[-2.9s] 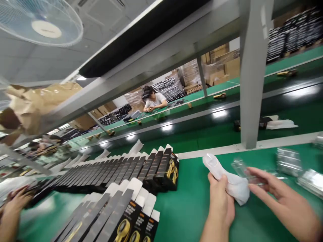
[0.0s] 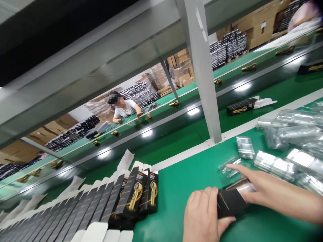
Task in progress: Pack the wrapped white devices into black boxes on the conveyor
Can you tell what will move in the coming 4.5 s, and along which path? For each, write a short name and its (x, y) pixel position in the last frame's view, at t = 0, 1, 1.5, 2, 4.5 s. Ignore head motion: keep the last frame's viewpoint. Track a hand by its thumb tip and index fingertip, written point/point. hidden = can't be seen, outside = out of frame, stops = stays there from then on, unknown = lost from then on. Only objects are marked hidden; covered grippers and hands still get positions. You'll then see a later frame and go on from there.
white wrapped device: (243, 189) (201, 129) stops
black product box: (227, 203) (187, 137) stops
white wrapped device: (125, 163) (137, 146) (141, 141) (209, 182) (265, 196)
clear plastic tray: (231, 168) (231, 168) (231, 168) (218, 176) (265, 192)

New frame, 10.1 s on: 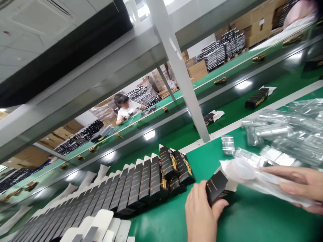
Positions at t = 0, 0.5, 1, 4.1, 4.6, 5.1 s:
white wrapped device: hidden hidden (244, 179) hidden (258, 94) (258, 94)
black product box: (217, 187) (250, 224) (212, 184) (244, 103) stops
white wrapped device: (101, 175) (101, 175) (101, 175) hidden hidden (202, 175)
left hand: (224, 201)/(206, 183) outside/(228, 202) (212, 190)/(199, 172) unknown

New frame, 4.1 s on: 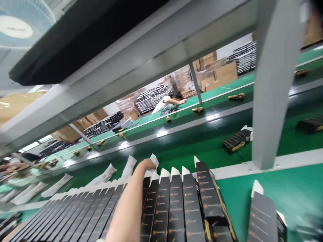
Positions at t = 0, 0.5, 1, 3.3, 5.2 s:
black product box: (263, 218) (263, 218) hidden hidden (238, 159)
clear plastic tray: hidden hidden hidden (322, 211) (277, 201)

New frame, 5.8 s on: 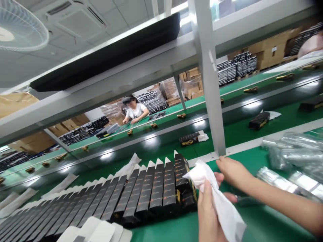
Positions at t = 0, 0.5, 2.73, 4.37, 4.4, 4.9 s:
white wrapped device: (217, 198) (218, 199) hidden (205, 131) (201, 129) (207, 135)
black product box: hidden hidden (240, 206) (191, 138) (190, 134) (199, 137)
left hand: (207, 180)/(216, 180) (204, 183)/(208, 181) (228, 226)/(226, 191) (191, 148)/(186, 138) (191, 144)/(185, 135) (180, 136)/(176, 137)
right hand: (215, 169)/(221, 168) (231, 167)/(233, 170) unknown

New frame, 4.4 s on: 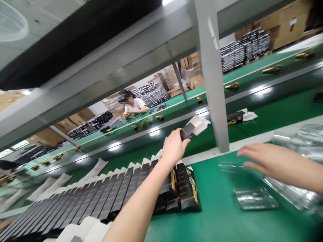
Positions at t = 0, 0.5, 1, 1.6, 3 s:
white wrapped device: (200, 125) (208, 130) stops
black product box: (188, 130) (197, 134) stops
white wrapped device: (163, 146) (163, 146) (173, 130) (234, 197) hidden
clear plastic tray: (231, 167) (231, 164) (235, 147) (247, 208) hidden
left hand: (188, 141)/(183, 131) (179, 131)/(175, 132) (176, 123)/(177, 124) (213, 183)/(237, 175) (214, 217)/(196, 190)
right hand: (243, 162)/(237, 159) (248, 168)/(236, 166) (245, 156)/(235, 142) (255, 219)/(237, 193) unknown

